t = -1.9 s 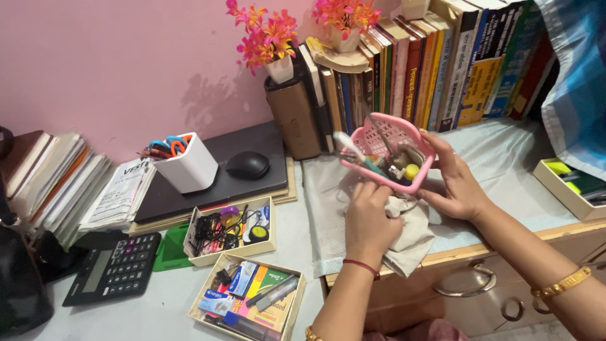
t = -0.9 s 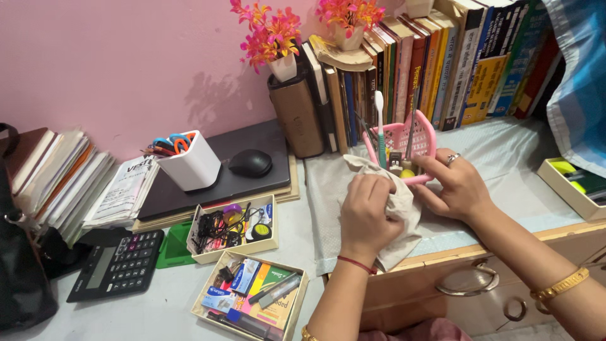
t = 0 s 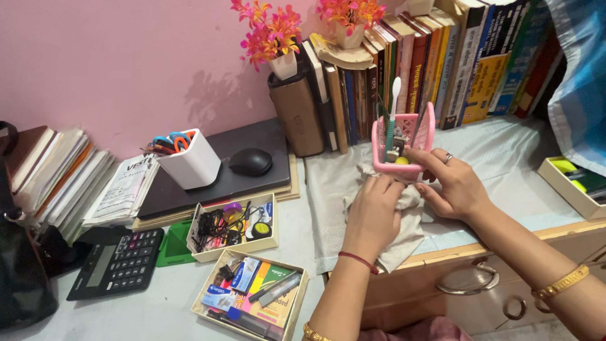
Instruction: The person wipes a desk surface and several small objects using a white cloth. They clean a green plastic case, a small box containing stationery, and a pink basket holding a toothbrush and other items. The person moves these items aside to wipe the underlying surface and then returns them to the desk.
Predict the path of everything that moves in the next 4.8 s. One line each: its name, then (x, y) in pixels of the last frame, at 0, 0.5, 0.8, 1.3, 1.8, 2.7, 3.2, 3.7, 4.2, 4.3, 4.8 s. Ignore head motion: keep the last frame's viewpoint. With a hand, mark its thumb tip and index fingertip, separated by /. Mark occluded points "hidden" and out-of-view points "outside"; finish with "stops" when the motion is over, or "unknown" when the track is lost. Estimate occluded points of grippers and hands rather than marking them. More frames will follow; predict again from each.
left hand: (395, 208)/(403, 189) (399, 208)/(408, 181) (401, 200)/(410, 183) (397, 210)/(408, 190) (411, 202)/(422, 182) (409, 212)/(420, 193) (412, 194)/(415, 183) (411, 197)/(418, 179) (405, 207)/(418, 193) (408, 198)/(419, 182) (412, 201)/(422, 182)
right hand: (416, 184)/(410, 151) (418, 182)/(411, 150) (419, 183)/(411, 151) (419, 182)/(411, 152) (427, 170)/(422, 144) (427, 167)/(422, 142) (426, 174)/(419, 144) stops

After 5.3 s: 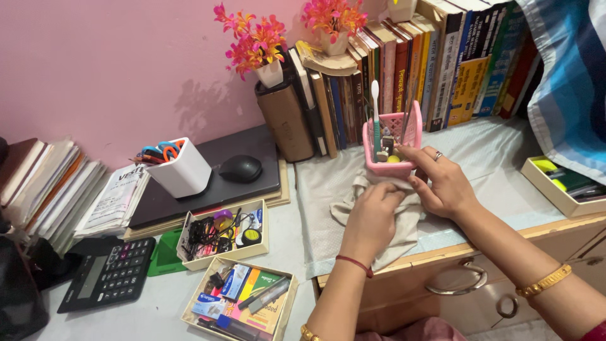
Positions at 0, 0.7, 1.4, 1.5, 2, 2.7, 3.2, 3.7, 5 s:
pink plastic basket with toothbrush and small items: (392, 145) (391, 141) (391, 141) (391, 141) (390, 145) (399, 149) (384, 151) (384, 159) (375, 161)
white cloth: (387, 215) (385, 207) (387, 207) (384, 210) (383, 208) (385, 211) (363, 206) (345, 182) (331, 185)
left hand: (393, 205)/(403, 193) (390, 198)/(400, 175) (383, 203)/(387, 175) (384, 203)/(392, 183) (375, 205)/(381, 181) (371, 203)/(382, 162) (330, 181)/(313, 177) (371, 184)/(364, 175) (373, 186)/(361, 154)
right hand: (409, 177)/(401, 147) (411, 173)/(410, 142) (429, 151)/(437, 120) (427, 156)/(436, 121) (420, 177)/(417, 121) (415, 153)/(423, 116) (399, 160)/(423, 138) (403, 157)/(418, 158) (403, 167)/(404, 165)

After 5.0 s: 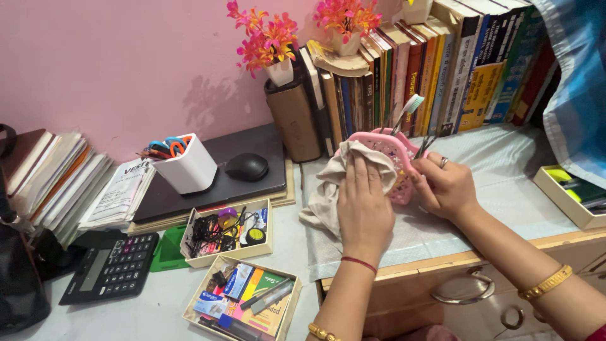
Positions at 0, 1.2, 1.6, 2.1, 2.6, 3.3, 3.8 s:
white cloth: (341, 188) (339, 188) (337, 189) (342, 193) (347, 199) (351, 198) (352, 198)
left hand: (383, 191)/(372, 157) (385, 195)/(378, 156) (380, 193)/(376, 150) (384, 194)/(382, 174) (391, 208)/(386, 185) (395, 216)/(398, 199) (403, 210)/(413, 194)
right hand: (414, 172)/(416, 170) (400, 187)/(404, 169) (400, 182)/(404, 173) (401, 185)/(409, 176) (402, 184)/(408, 175) (413, 181)/(409, 171) (425, 167)/(417, 168)

